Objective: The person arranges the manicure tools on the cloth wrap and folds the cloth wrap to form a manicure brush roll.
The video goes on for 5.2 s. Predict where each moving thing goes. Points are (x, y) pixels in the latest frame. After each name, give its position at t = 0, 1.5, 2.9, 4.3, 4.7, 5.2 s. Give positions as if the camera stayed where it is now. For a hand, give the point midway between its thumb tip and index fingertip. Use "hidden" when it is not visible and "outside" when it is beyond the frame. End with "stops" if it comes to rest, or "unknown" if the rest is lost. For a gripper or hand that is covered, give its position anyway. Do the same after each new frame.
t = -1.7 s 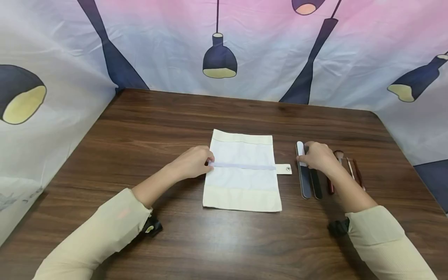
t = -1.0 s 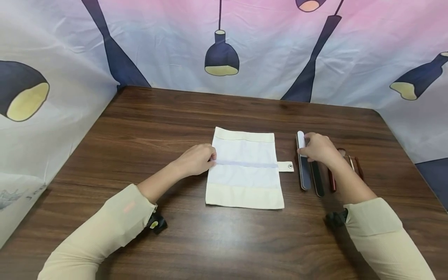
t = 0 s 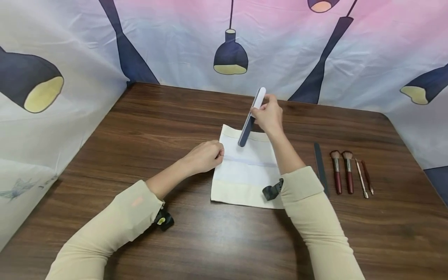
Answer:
white and gray nail buffer: (251, 117) (229, 149) (227, 172) stops
black nail file: (321, 169) (321, 169) (321, 169) (320, 170) (320, 168) (304, 145)
left hand: (214, 158) (217, 155) (226, 159) (232, 162) stops
right hand: (252, 102) (227, 130) (250, 135) (314, 159) (314, 156) (300, 132)

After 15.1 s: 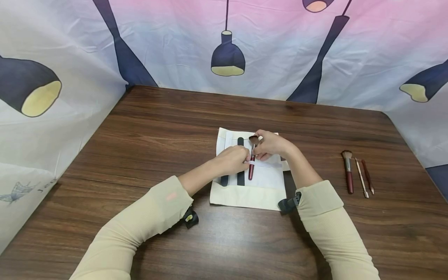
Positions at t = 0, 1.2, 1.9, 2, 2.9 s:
red-handled brush: (252, 158) (253, 167) stops
right hand: (247, 145) (306, 144) (344, 158) (344, 159) unknown

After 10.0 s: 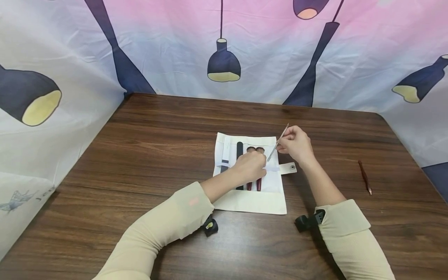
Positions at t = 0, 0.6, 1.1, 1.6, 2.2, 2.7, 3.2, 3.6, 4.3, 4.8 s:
silver cuticle pusher: (278, 143) (272, 149) (269, 158) (268, 163) (268, 169) (268, 170) stops
right hand: (277, 137) (269, 143) (266, 146) (265, 152) (264, 159) (264, 160) (264, 161) (276, 153) (366, 161) unknown

